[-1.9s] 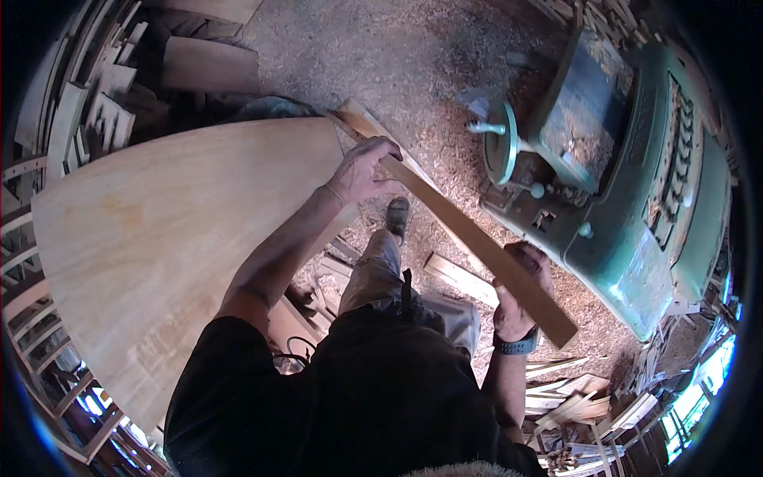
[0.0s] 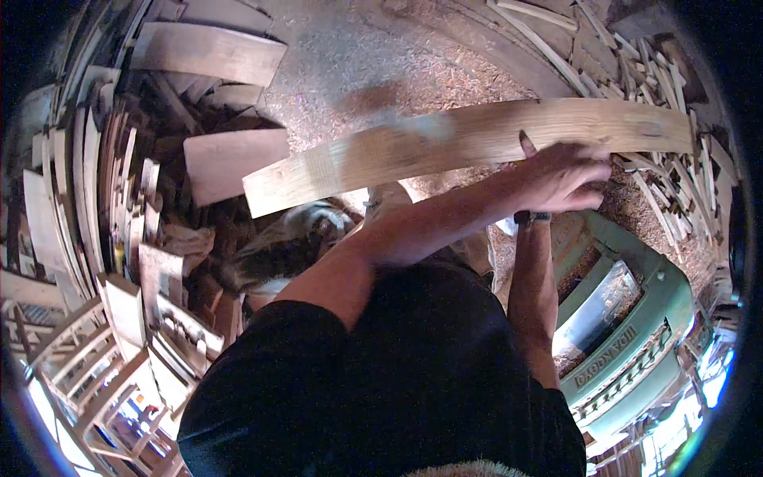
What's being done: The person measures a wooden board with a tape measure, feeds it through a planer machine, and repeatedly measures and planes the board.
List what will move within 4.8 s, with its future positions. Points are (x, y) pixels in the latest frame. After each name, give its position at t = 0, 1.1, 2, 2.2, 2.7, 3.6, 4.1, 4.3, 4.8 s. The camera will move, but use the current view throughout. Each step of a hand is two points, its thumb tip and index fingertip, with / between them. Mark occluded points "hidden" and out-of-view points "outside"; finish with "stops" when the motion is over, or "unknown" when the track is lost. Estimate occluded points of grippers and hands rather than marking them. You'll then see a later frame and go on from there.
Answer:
long wooden board: (507, 131) outside outside outside outside outside (439, 0) outside outside
orange tape measure: hidden (494, 84) (460, 79) (459, 85) (455, 83) (450, 78) (448, 80) (445, 80) (462, 120)
left hand: (598, 194)/(596, 164) outside outside (434, 1)/outside (445, 7)/(446, 5) (445, 17)/(449, 6) (452, 25)/(457, 28) (453, 19)/(459, 22) outside
right hand: (523, 152)/(510, 144) (522, 59)/(518, 54) (486, 60)/(478, 53) (485, 66)/(473, 58) (490, 71)/(464, 63) (480, 61)/(477, 56) (473, 59)/(477, 57) (466, 57)/(466, 54) (522, 34)/(541, 38)

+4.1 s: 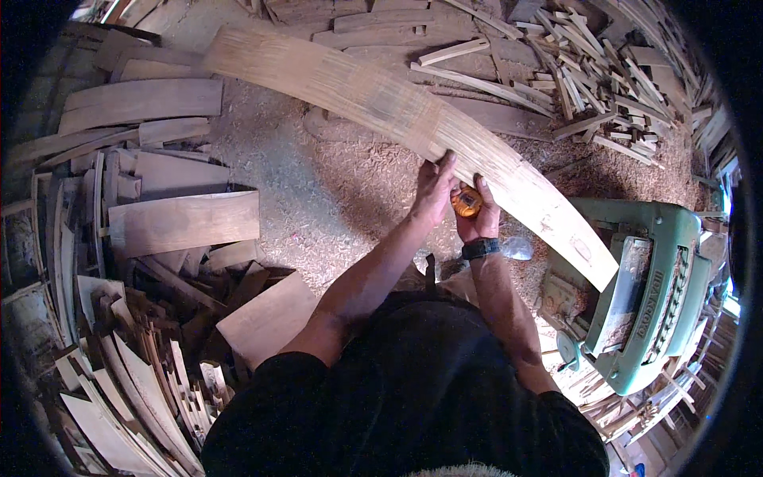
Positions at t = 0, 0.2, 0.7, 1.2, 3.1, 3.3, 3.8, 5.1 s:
long wooden board: (429, 124) (437, 118) (449, 66) (540, 229) (522, 286) (523, 287) (538, 293) (579, 294)
orange tape measure: (466, 200) (465, 201) (493, 233) (519, 266) hidden hidden (528, 319) (543, 318)
left hand: (455, 151)/(452, 145) (456, 148)/(453, 140) (448, 85)/(444, 78) (493, 218)/(483, 210) (474, 275)/(458, 267) (479, 276)/(462, 266) (502, 279)/(486, 270) (462, 285)/(452, 275)
right hand: (481, 175)/(477, 166) (474, 175)/(468, 167) (524, 152)/(531, 138) (541, 243)/(525, 240) (553, 300)/(538, 300) (533, 300)/(521, 298) (553, 301)/(541, 299) (562, 301)/(551, 301)

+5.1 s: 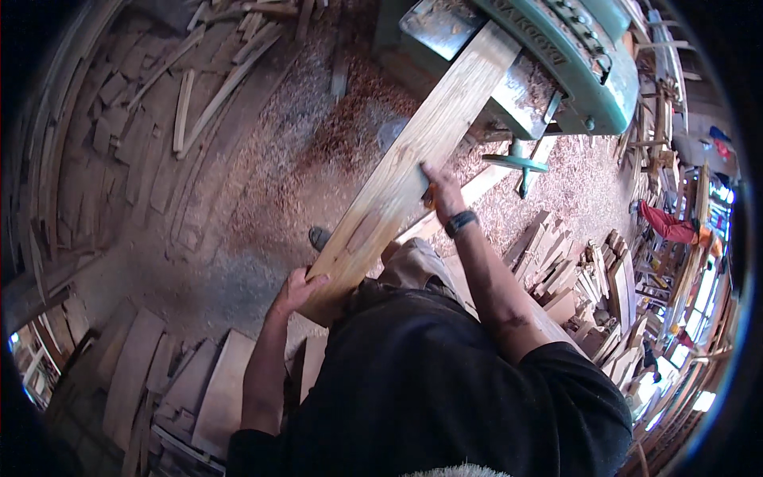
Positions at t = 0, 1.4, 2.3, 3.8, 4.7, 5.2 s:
long wooden board: (436, 129) (451, 97) (470, 59) (481, 42) (525, 64) (525, 64)
left hand: (324, 276)/(319, 270) (351, 221)/(346, 219) (361, 185)/(357, 186) (364, 108)/(384, 128) (515, 91)/(500, 78) (612, 102)/(611, 88)
right hand: (424, 162)/(419, 171) (419, 283)/(419, 286) (428, 272)/(425, 275) (477, 262)/(472, 265) (527, 262)/(521, 265) (548, 264)/(545, 268)

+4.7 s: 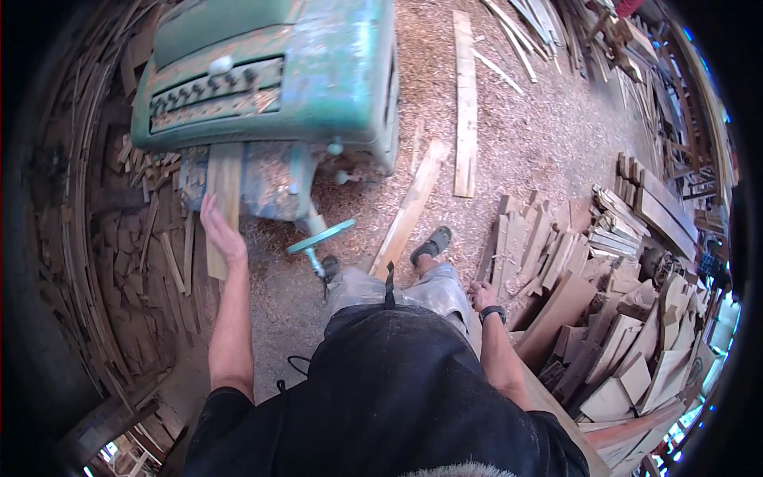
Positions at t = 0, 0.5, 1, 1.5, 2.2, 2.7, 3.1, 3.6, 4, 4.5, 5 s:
long wooden board: (224, 161) (224, 161) (224, 161) (224, 161) (224, 161) (224, 161) (224, 161) (271, 22) (274, 18) (280, 12) (279, 7)
orange tape measure: hidden hidden hidden hidden hidden (440, 1) outside outside stops
left hand: (214, 205)/(219, 192) (330, 75)/(313, 65) (336, 90)/(322, 75) (348, 64)/(348, 49) (354, 25)/(345, 18) (349, 5)/(349, 7) (358, 4)/(359, 5) (363, 6)/(366, 7) stops
right hand: (471, 278)/(470, 282) (502, 267)/(501, 273) (530, 216)/(528, 223) (535, 164)/(534, 171) (542, 90)/(543, 94) outside outside outside stops

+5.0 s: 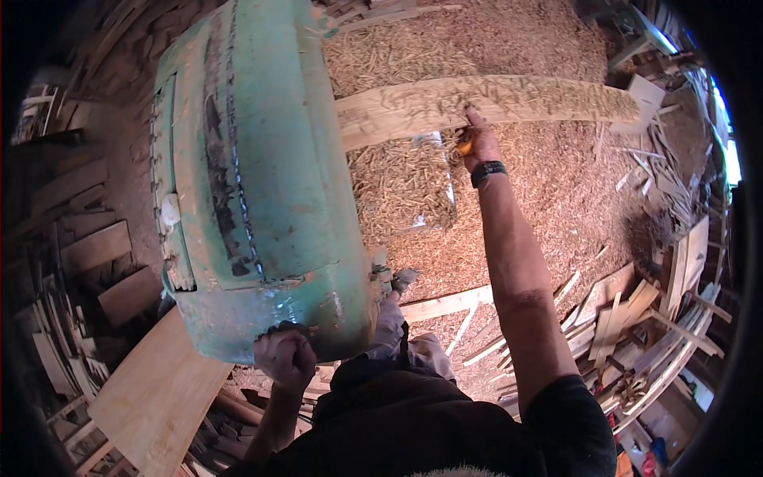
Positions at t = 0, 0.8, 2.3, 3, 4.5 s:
long wooden board: (427, 105) (441, 98) (524, 106) (581, 284) (522, 403)
orange tape measure: (465, 143) (493, 130) (586, 141) hidden hidden
left hand: (300, 336)/(297, 342) (298, 338)/(296, 343) (293, 340)/(290, 343) (290, 326)/(287, 329) (303, 341)/(300, 311)
right hand: (470, 104)/(464, 108) (502, 97)/(495, 99) (591, 109)/(589, 110) (618, 234)/(614, 230) (675, 292)/(682, 242)

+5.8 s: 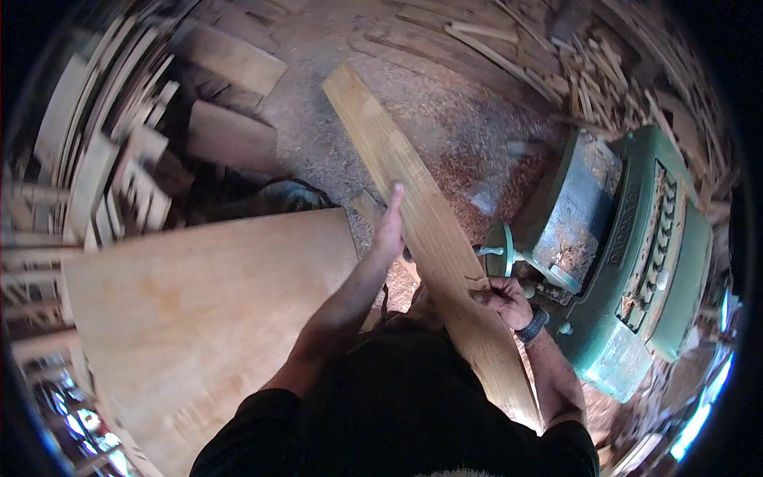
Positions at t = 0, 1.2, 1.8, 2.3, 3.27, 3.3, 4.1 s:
long wooden board: (444, 250) (403, 140) (435, 114) (421, 128) (466, 136) (472, 140) (487, 152)
orange tape measure: hidden hidden (414, 128) hidden hidden hidden (472, 173)
left hand: (402, 180)/(400, 179) (370, 89)/(363, 79) (360, 67)/(352, 61) (358, 78)/(351, 74) (407, 89)/(392, 89) (413, 91)/(398, 92) (435, 107)/(419, 107)
right hand: (479, 296)/(473, 289) (447, 102)/(461, 107) (451, 115)/(445, 125) (440, 137)/(440, 143) (490, 154)/(474, 153) (496, 158)/(479, 157) (513, 165)/(494, 170)

